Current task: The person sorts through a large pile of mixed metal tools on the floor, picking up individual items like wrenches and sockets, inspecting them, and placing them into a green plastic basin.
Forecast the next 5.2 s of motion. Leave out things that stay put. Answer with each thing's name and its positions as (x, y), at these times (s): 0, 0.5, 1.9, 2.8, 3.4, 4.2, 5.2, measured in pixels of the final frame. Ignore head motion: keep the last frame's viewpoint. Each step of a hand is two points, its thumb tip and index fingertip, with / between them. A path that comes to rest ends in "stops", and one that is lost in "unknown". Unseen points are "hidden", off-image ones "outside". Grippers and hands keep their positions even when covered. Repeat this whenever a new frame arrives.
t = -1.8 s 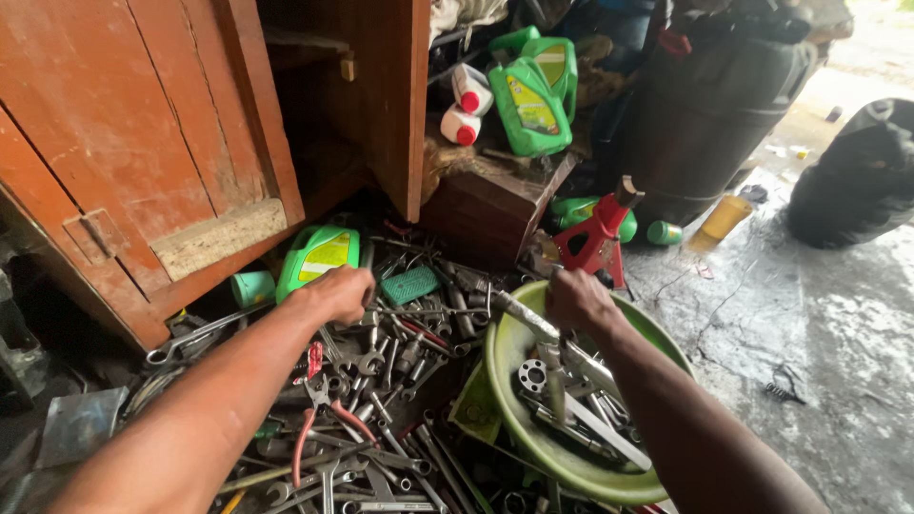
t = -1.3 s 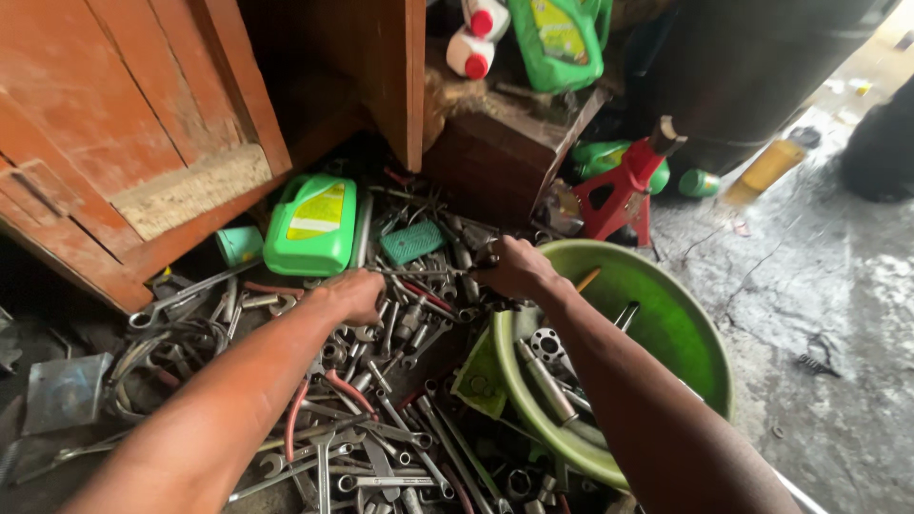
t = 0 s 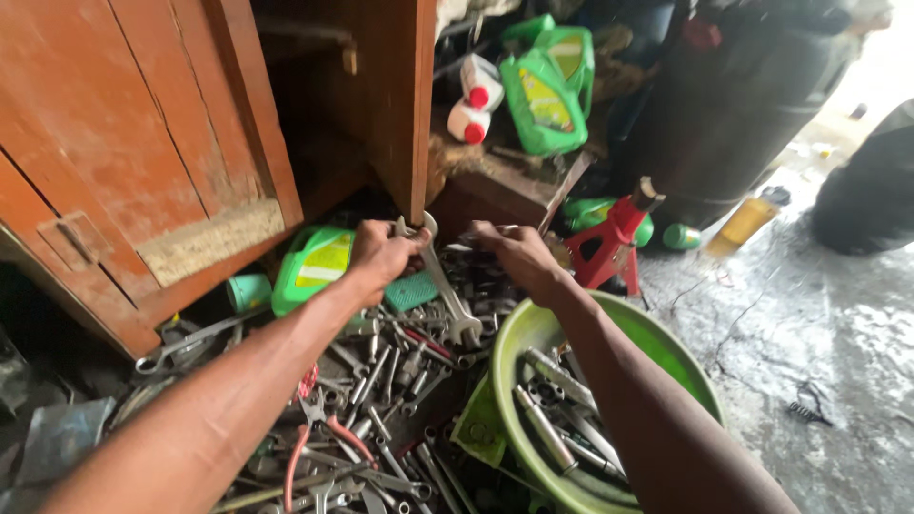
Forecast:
dark oily rag: (488, 260) (459, 250) (449, 251) (464, 251) (476, 259) (438, 260) (398, 265)
large open-ended wrench: (443, 283) (476, 299) (472, 283) (486, 279) (444, 230) (415, 247) (366, 236)
left hand: (430, 233)/(427, 239) (457, 220)/(424, 242) (432, 195)/(431, 212) (443, 197)/(428, 220) (459, 261)/(461, 283) (410, 225)/(404, 228) (341, 187)/(352, 219)
right hand: (477, 227)/(471, 247) (448, 257)/(466, 257) (440, 256)/(468, 283) (451, 243)/(461, 266) (464, 259)/(471, 269) (455, 264)/(452, 249) (423, 278)/(406, 269)

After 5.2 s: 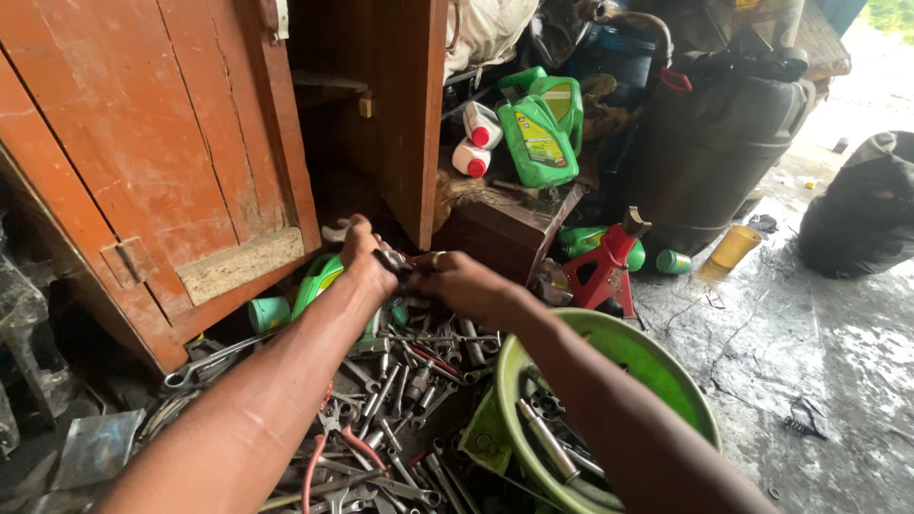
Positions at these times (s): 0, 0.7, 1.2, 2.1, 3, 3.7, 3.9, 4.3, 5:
dark oily rag: (407, 276) (451, 288) (491, 256) (465, 260) (522, 265) (497, 309) (560, 332) (587, 346) (498, 322)
large open-ended wrench: (377, 254) (397, 232) (352, 243) (394, 256) (411, 316) (394, 301) (414, 287) (570, 397) (572, 433)
left hand: (356, 212)/(365, 239) (434, 201)/(395, 210) (364, 181)/(338, 214) (418, 213)/(404, 224) (425, 354)/(412, 344) (404, 308)/(409, 310) (422, 307)/(411, 304) (522, 331)/(523, 338) (405, 372)/(398, 362)
right hand: (428, 287)/(413, 280) (440, 263)/(432, 277) (499, 234)/(488, 253) (461, 264)/(457, 274) (520, 257)/(515, 256) (492, 322)/(479, 325) (552, 315)/(547, 316) (579, 349)/(576, 335) (483, 310)/(496, 325)

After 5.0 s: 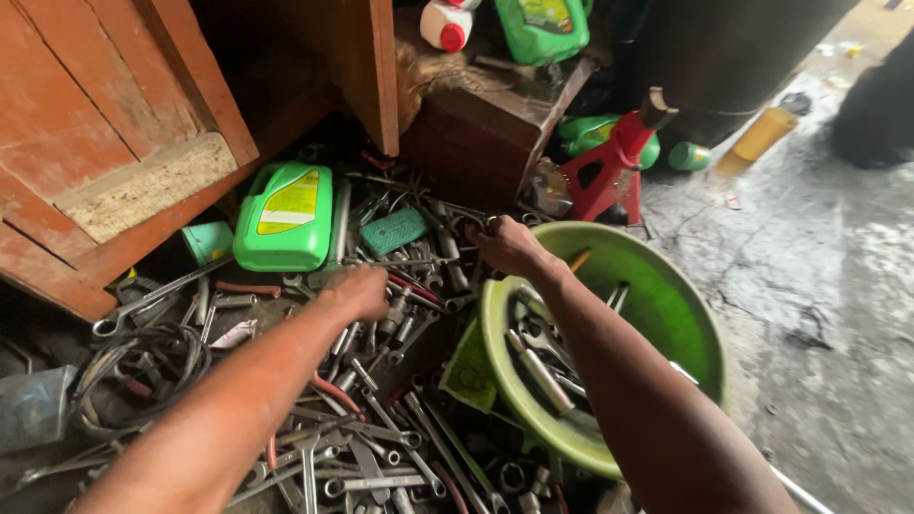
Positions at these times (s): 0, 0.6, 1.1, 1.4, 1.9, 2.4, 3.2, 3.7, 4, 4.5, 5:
dark oily rag: (487, 246) (482, 248) (484, 251) (439, 208) (410, 173) (417, 176) (395, 191) (507, 193) (399, 205) (456, 233) (421, 195)
large socket on a metal handle: (393, 314) (394, 296) (402, 250) (383, 233) (340, 189) (375, 187) (352, 182) (315, 204) (381, 212) (432, 271) (401, 219)
left hand: (378, 306)/(370, 294) (390, 310)/(389, 304) (400, 262)/(385, 263) (391, 240)/(382, 228) (366, 185)/(347, 190) (410, 190)/(383, 190) (344, 183)/(322, 176) (292, 205)/(282, 202) (371, 209)/(372, 203) (424, 223)/(397, 237) (366, 193)/(382, 213)
right hand: (468, 232)/(485, 250) (476, 221)/(494, 256) (479, 227)/(500, 252) (425, 203)/(438, 221) (410, 175)/(430, 169) (430, 153)/(438, 172) (409, 195)/(400, 154) (501, 171)/(492, 151) (420, 195)/(398, 179) (470, 184)/(470, 183) (418, 190)/(424, 168)

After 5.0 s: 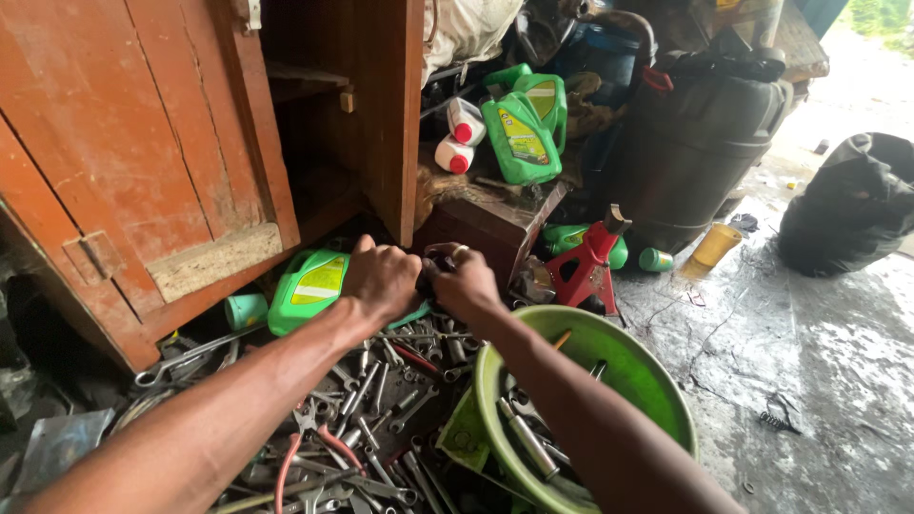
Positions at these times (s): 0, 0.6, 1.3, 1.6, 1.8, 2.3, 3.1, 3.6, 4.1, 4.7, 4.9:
dark oily rag: (433, 271) (464, 265) (441, 283) (470, 264) (517, 262) (421, 243) (478, 257) (430, 237) (444, 246) (493, 240) (419, 250)
large socket on a metal handle: (424, 277) (447, 279) (410, 287) (405, 272) (386, 271) (410, 254) (441, 283) (414, 245) (434, 260) (432, 292) (401, 279)
left hand: (395, 268)/(405, 283) (444, 239)/(421, 257) (424, 258)/(397, 269) (421, 246)/(387, 267) (392, 232)/(366, 255) (410, 244)/(393, 269) (441, 239)/(409, 274) (413, 216)/(400, 257) (433, 238)/(416, 272) (416, 256)/(408, 287) (416, 256)/(413, 263)
right hand: (431, 268)/(436, 253) (464, 253)/(465, 252) (464, 273)/(442, 267) (488, 252)/(482, 232) (532, 246)/(532, 239) (418, 267)/(422, 258) (485, 254)/(471, 255) (424, 255)/(441, 257) (446, 246)/(446, 264) (499, 220)/(504, 250) (431, 256)/(440, 272)

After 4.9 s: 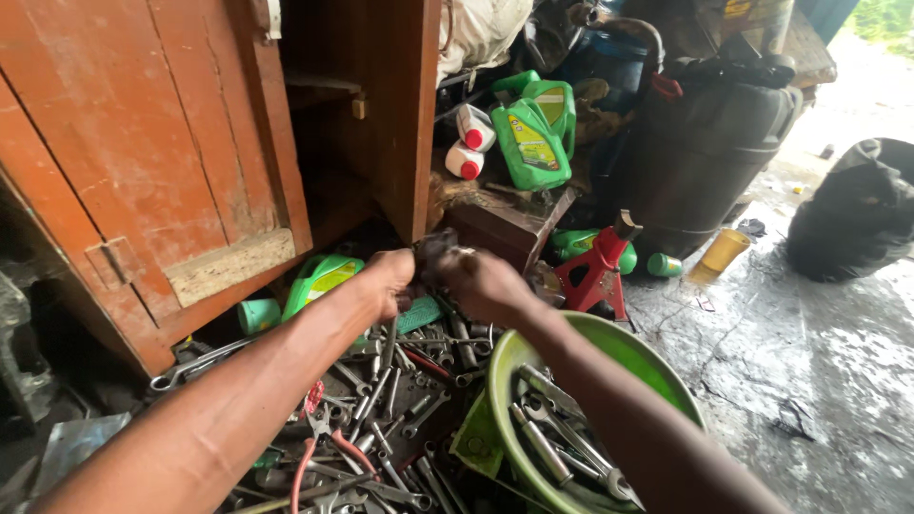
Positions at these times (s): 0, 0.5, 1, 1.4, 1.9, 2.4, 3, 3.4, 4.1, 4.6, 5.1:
dark oily rag: (436, 257) (450, 261) (468, 232) (511, 237) (443, 266) (488, 254) (435, 267) (474, 287) (449, 256) (450, 276) (525, 303)
large socket on a metal handle: (417, 286) (424, 284) (448, 273) (450, 258) (423, 282) (458, 277) (419, 282) (442, 252) (434, 255) (428, 283) (472, 321)
left hand: (432, 262)/(429, 269) (438, 258)/(436, 268) (438, 257)/(442, 272) (427, 243)/(432, 258) (443, 260)/(431, 270) (446, 260)/(446, 281) (427, 246)/(417, 272) (465, 237)/(432, 261) (433, 227)/(425, 254) (444, 244)/(434, 270) (466, 279)/(451, 314)
right hand: (448, 263)/(456, 278) (453, 275)/(452, 266) (466, 246)/(476, 247) (528, 229)/(513, 234) (454, 264)/(458, 258) (500, 275)/(495, 259) (440, 270)/(442, 243) (465, 236)/(453, 270) (464, 234)/(456, 245) (457, 264)/(466, 248) (522, 302)/(520, 295)

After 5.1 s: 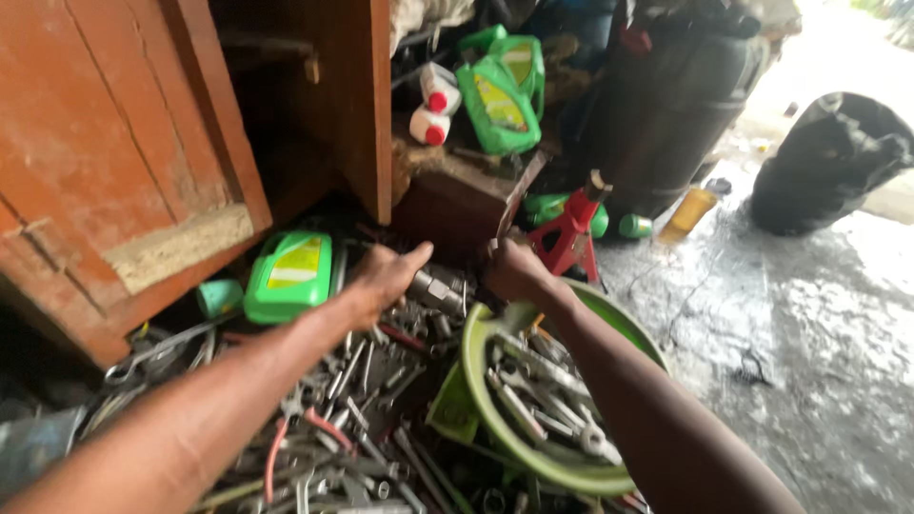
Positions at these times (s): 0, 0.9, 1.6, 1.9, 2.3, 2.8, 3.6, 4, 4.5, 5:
dark oily rag: (493, 268) (527, 345) (484, 301) (470, 307) (478, 310) (452, 286) (427, 267) (434, 264) (433, 283) (456, 246)
large socket on a metal handle: (438, 290) (508, 340) (519, 408) stops
small chrome socket: hidden hidden hidden hidden (407, 334) (434, 271) (396, 264) (403, 258) (418, 268) (389, 288)
left hand: (429, 247)/(416, 284) (388, 320)/(391, 319) (385, 368)/(376, 353) (394, 373)/(396, 368) (414, 330)/(414, 333) (437, 271)/(437, 280) (409, 266)/(416, 262) (411, 244)/(403, 272) (422, 266)/(437, 276) (399, 272)/(410, 275)
right hand: (489, 268)/(487, 261) (514, 358)/(523, 350) (489, 308)/(491, 301) (481, 301)/(466, 295) (471, 295)/(477, 294) (449, 283)/(441, 278) (430, 246)/(434, 265) (440, 243)/(450, 269) (433, 264)/(425, 253) (472, 240)/(444, 221)

